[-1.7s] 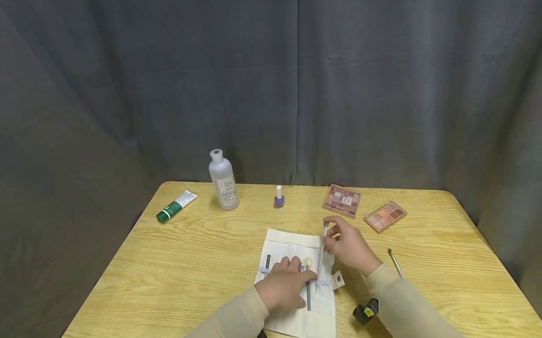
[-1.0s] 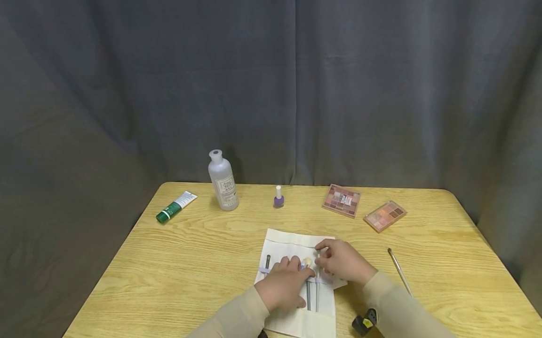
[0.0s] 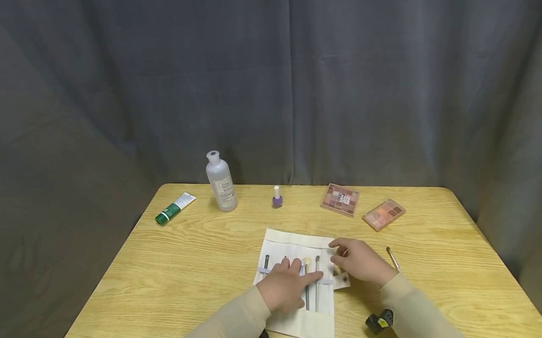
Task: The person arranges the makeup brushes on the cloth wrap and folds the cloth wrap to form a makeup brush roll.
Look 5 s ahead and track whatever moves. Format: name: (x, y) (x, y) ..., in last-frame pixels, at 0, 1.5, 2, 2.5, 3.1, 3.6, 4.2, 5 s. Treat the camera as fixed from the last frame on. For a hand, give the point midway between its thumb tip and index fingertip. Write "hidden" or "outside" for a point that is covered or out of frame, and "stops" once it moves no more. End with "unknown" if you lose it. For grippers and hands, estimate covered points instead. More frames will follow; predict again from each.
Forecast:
white makeup brush with rounded brown bristles: (397, 268) (398, 271) (371, 259) (331, 247) (329, 260) (325, 283) (325, 286) (326, 289)
right hand: (328, 247) (385, 254) (365, 224) (335, 217) (331, 229) (324, 251) (321, 247) (321, 262)

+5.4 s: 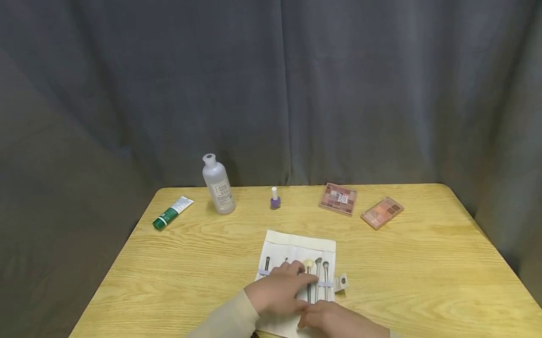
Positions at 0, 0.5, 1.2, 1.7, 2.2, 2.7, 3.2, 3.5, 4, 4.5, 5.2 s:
white cloth brush wrap: (296, 284) (301, 287) (303, 297) (303, 295) (304, 282) (306, 278) (306, 279) (305, 277) (307, 271) stops
white makeup brush with angled dark bristles: (318, 286) (323, 280) (314, 268) (309, 269) (308, 268) (311, 268) (311, 269) (311, 269) hidden hidden hidden
white makeup brush with rounded brown bristles: (326, 288) (332, 278) (317, 260) (310, 260) (310, 260) (311, 260) (311, 260) (311, 260) (312, 262) hidden hidden
left hand: (314, 286) (307, 290) (307, 316) (301, 319) (295, 299) (298, 274) (298, 287) (294, 279) (292, 263) (293, 252) (303, 265)
right hand: (302, 328) (327, 321) (336, 286) (330, 330) (338, 301) (339, 282) (335, 295) (339, 293) (339, 272) (332, 253) (302, 240)

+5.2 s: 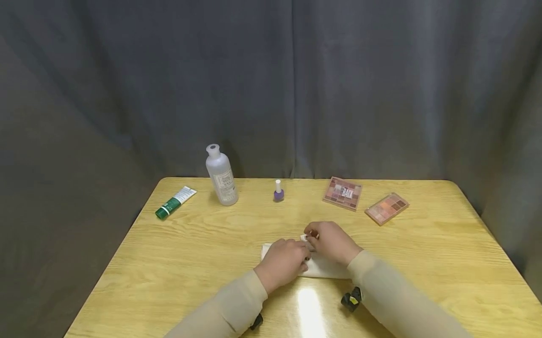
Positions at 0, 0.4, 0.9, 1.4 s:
right hand: (305, 233) (303, 245) (308, 254) (307, 256)

